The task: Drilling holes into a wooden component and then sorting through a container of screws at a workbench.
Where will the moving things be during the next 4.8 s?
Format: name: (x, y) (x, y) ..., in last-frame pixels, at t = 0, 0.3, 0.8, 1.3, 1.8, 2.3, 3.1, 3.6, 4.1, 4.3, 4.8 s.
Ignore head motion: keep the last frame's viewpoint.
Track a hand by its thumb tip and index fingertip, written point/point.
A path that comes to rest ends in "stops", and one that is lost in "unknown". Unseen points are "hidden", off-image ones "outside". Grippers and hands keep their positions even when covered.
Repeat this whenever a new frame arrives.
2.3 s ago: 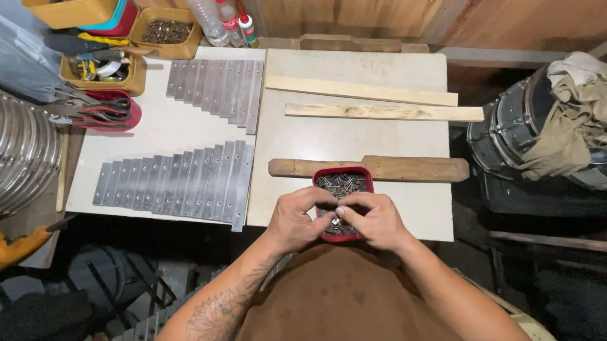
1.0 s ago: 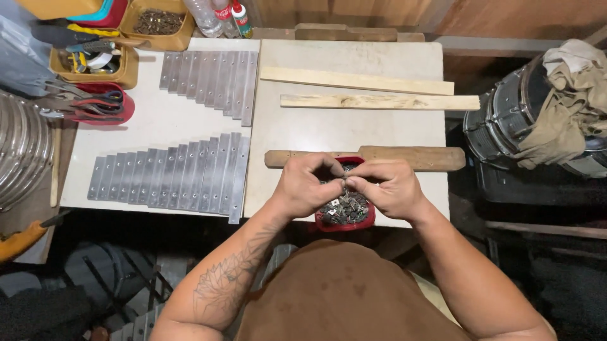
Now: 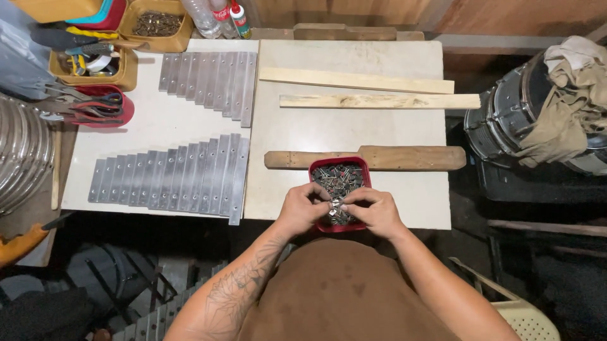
red plastic container of screws: (340, 193) (340, 193) (340, 193) (340, 193) (340, 193) (340, 193) (344, 195) (325, 200) (316, 176) stops
left hand: (331, 208)/(329, 199) (321, 201)/(319, 191) (326, 203)/(326, 191) (326, 204)/(331, 193) (329, 210)/(331, 201) (329, 211)/(331, 202) (331, 166)/(330, 162) (290, 206)/(290, 202) (282, 183)/(282, 177) (287, 182)/(286, 174) (296, 184)/(293, 176)
right hand: (343, 208)/(344, 201) (361, 198)/(363, 190) (344, 198)/(342, 193) (344, 197)/(341, 200) (345, 206)/(343, 203) (345, 207)/(342, 204) (357, 226)/(359, 234) (358, 192)/(360, 186) (351, 190)/(351, 181) (357, 202)/(358, 195) (359, 211)/(360, 205)

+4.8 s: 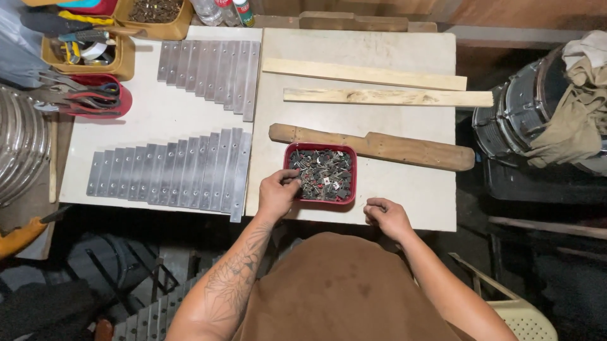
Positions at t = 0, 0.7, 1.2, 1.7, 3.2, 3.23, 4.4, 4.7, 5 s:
left hand: (300, 182)/(297, 174) (295, 191)/(292, 184) (292, 194)/(290, 187) (308, 185)/(306, 177) (286, 189)/(283, 183) (285, 188)/(283, 182) (333, 194)/(335, 186) (328, 198)/(331, 189) (325, 204)/(328, 198)
right hand: (364, 211)/(365, 204) (330, 182)/(331, 176) (339, 168)/(339, 164) (357, 169)/(355, 164) (340, 173)/(338, 172) (340, 173)/(338, 172) (337, 192)/(338, 183) (334, 192)/(332, 188) (328, 203)/(325, 195)

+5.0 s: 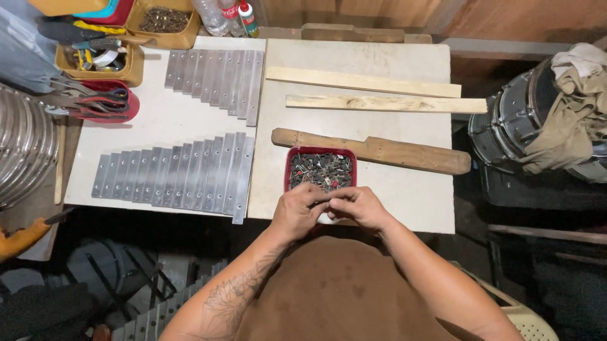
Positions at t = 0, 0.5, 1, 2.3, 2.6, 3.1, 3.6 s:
screw with black spacer: hidden hidden hidden (357, 168) (376, 179) (365, 188) (359, 200)
left hand: (326, 204)/(329, 198) (297, 197)/(297, 194) (276, 197)/(274, 202) (263, 209)/(269, 202) (302, 198)/(302, 180) (347, 200)/(346, 178) (353, 212)/(348, 194)
right hand: (328, 204)/(326, 196) (342, 195)/(341, 191) (344, 166)/(345, 160) (354, 175)/(354, 175) (371, 186)/(373, 185) (360, 197)/(362, 191) (355, 204)/(356, 197)

